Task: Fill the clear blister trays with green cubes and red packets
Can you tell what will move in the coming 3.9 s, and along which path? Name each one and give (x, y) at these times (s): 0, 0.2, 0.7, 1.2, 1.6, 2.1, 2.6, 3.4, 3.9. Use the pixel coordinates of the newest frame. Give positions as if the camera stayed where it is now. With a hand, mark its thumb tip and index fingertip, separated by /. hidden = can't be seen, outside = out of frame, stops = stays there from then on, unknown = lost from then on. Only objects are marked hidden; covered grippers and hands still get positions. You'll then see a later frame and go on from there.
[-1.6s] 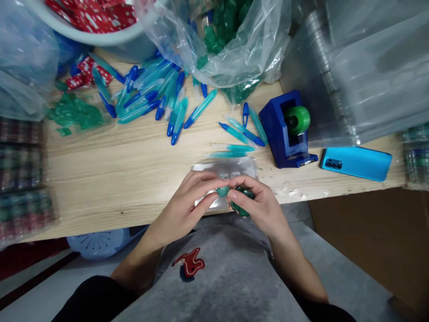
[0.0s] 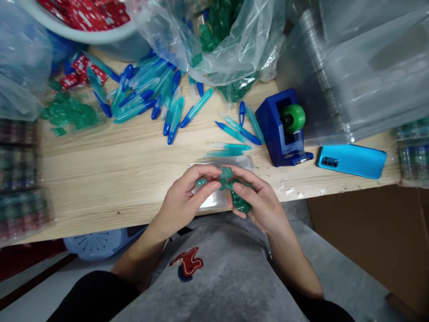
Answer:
handful of green cubes: (239, 196) (241, 195) (246, 188) (243, 190) (239, 192) (278, 184) (272, 185) (254, 200) (268, 194)
green cube: (227, 175) (226, 182) (228, 177) (207, 176) (212, 189) (233, 176) hidden hidden hidden
left hand: (217, 182)/(221, 177) (222, 193)/(228, 179) (190, 172)/(192, 170) (196, 181)/(196, 165) (208, 190)/(214, 184) (227, 181)/(242, 173) (235, 183)/(243, 178) (254, 195)/(265, 185) (247, 188)/(257, 182)
right hand: (231, 183)/(225, 168) (231, 181)/(226, 174) (232, 182)/(227, 175) (229, 176)/(223, 172) (213, 190)/(216, 190) (263, 172)/(260, 171) (257, 177)/(254, 176) (274, 169)/(237, 160) (252, 184)/(248, 178)

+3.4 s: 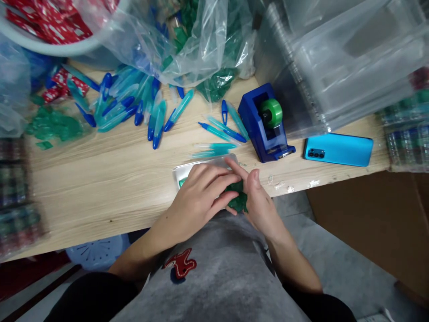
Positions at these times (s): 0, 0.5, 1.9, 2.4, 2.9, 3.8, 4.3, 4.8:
handful of green cubes: (237, 197) (246, 190) (248, 173) (251, 179) (245, 171) (259, 189) (252, 197) (267, 190)
green cube: hidden (226, 180) (223, 170) (219, 171) (219, 171) (219, 171) (214, 166) hidden
left hand: (235, 193)/(245, 181) (225, 186)/(234, 179) (229, 170)/(230, 167) (230, 168)/(227, 165) (207, 201)/(210, 197) (206, 203)/(206, 208) (191, 200)/(197, 206) unknown
right hand: (252, 164)/(220, 158) (229, 181)/(227, 175) (239, 169)/(233, 164) (236, 171)/(230, 165) (228, 174)/(221, 167) (241, 185)/(241, 167) (229, 197)/(238, 158) (252, 185)/(254, 165)

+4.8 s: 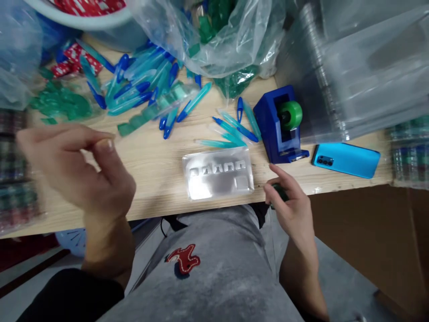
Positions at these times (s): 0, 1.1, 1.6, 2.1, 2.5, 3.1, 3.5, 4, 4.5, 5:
handful of green cubes: (279, 191) (245, 197) (227, 201) (239, 196) (232, 193) (233, 190) (246, 190) (238, 183) (227, 194) (246, 191)
green cube: hidden (222, 185) (211, 189) (213, 189) (211, 187) (195, 180) (195, 170) (192, 169) hidden hidden
green cube: hidden hidden hidden hidden hidden hidden hidden hidden (237, 152) (229, 158)
right hand: (263, 186)/(267, 165) (226, 191)/(224, 178) (218, 183)/(216, 190) (218, 191)/(213, 192) (219, 186)/(217, 192) (217, 177)/(217, 178) (232, 173)/(231, 170) (242, 156)/(227, 163) (219, 191)/(213, 181) (232, 185)/(226, 183)

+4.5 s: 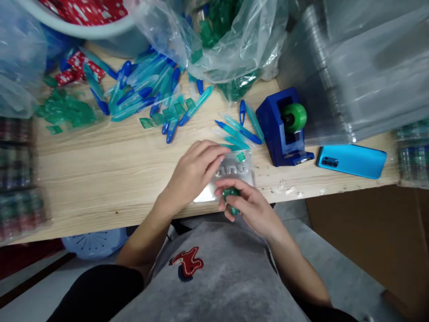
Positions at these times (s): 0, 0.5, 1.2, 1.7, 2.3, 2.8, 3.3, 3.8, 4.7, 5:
handful of green cubes: (232, 199) (250, 195) (249, 192) (250, 193) (247, 196) (245, 196) (251, 195) (256, 206) (278, 193) (282, 188)
green cube: (241, 157) (233, 163) (206, 176) (209, 174) hidden hidden hidden hidden (210, 176) (210, 176)
green cube: hidden hidden hidden hidden (239, 187) (235, 183) (231, 186) (220, 184) (195, 162) (224, 176)
green cube: hidden hidden hidden hidden hidden hidden hidden (232, 197) (271, 185) (278, 180)
left hand: (225, 159)/(233, 154) (230, 162)/(236, 157) (206, 179)/(216, 172) (207, 179)/(215, 172) (222, 191)/(235, 179) (225, 188)/(237, 181) (223, 186)/(227, 187) (213, 185)/(213, 186) (193, 170)/(193, 167) (220, 177)/(220, 177)
right hand: (223, 196)/(217, 186) (237, 190)/(229, 187) (237, 186)/(230, 182) (235, 186)/(230, 182) (254, 165)/(231, 167) (229, 188)/(226, 171) (227, 192)/(238, 192) (229, 204)/(238, 208) (266, 187)/(278, 194) (278, 181)/(286, 185)

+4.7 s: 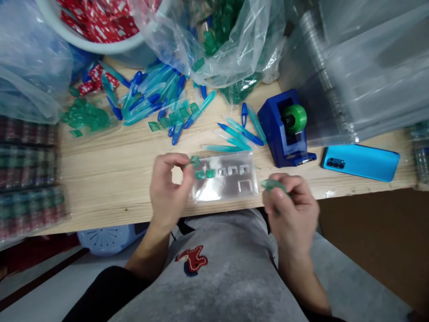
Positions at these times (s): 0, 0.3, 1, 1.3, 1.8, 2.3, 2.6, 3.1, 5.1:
handful of green cubes: (276, 191) (281, 187) (280, 187) (264, 190) (268, 197) (254, 184) (269, 189) (274, 198) (299, 207)
green cube: (196, 162) (225, 176) (223, 172) (224, 172) hidden hidden hidden hidden (225, 173)
green cube: (269, 184) (277, 179) (271, 179) (255, 182) (244, 190) (236, 170) (236, 172) hidden (237, 172)
green cube: hidden hidden hidden hidden hidden hidden hidden (258, 184) (255, 207)
left hand: (195, 169)/(194, 166) (221, 177)/(221, 177) (223, 178)/(230, 168) (227, 177)/(231, 170) (236, 191)/(249, 183) (237, 173)/(238, 167) (240, 178)/(241, 172) (247, 187)/(253, 174) (256, 205)/(250, 206)
right hand: (264, 186)/(276, 193) (277, 180)/(286, 185) (267, 181)/(275, 184) (259, 182)/(257, 178) (243, 193)/(248, 187) (240, 177)/(239, 174) (266, 168)/(260, 169) (290, 159)/(256, 158) (299, 181)/(291, 178)

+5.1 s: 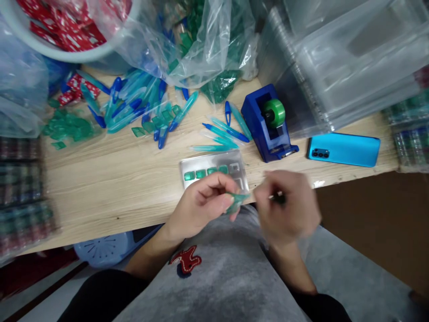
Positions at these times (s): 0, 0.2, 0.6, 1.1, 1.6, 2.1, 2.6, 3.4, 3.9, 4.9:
clear blister tray: (214, 177) (214, 177) (214, 177) (214, 177) (214, 177) (214, 177) (214, 177) (208, 179) (163, 141) hidden
handful of green cubes: (278, 198) (311, 193) (277, 204) (310, 189) (292, 192) hidden hidden hidden hidden (246, 184)
green cube: (189, 175) (189, 175) (189, 175) (189, 175) (189, 175) (189, 175) (189, 175) (179, 175) (133, 145) hidden
green cube: (200, 174) (200, 174) (200, 174) (200, 174) (200, 174) (200, 174) (200, 174) (192, 174) (147, 140) hidden
green cube: (212, 171) (212, 171) (212, 171) (212, 171) (212, 171) (212, 171) (212, 171) (205, 174) (160, 136) hidden
green cube: (223, 169) (223, 169) (223, 169) (223, 169) (223, 169) (223, 169) (223, 169) (216, 174) (173, 131) hidden
green cube: (235, 202) (213, 188) (221, 195) (216, 178) (235, 170) (235, 167) (235, 167) (233, 172) (187, 127) hidden
left hand: (232, 199)/(230, 201) (213, 185)/(219, 185) (213, 193)/(226, 187) (221, 182)/(216, 177) (239, 176)/(239, 167) (217, 190)/(221, 188) (213, 196)/(212, 201) (197, 201)/(205, 207) (161, 162)/(174, 158) unknown
right hand: (277, 173)/(269, 170) (288, 168)/(280, 157) (242, 192)/(232, 185) (293, 170)/(286, 172) (276, 178)/(271, 172) (267, 177)/(257, 171) (253, 175)/(247, 166) (241, 170)/(235, 159) (246, 165)/(243, 140) (258, 177)/(247, 163)

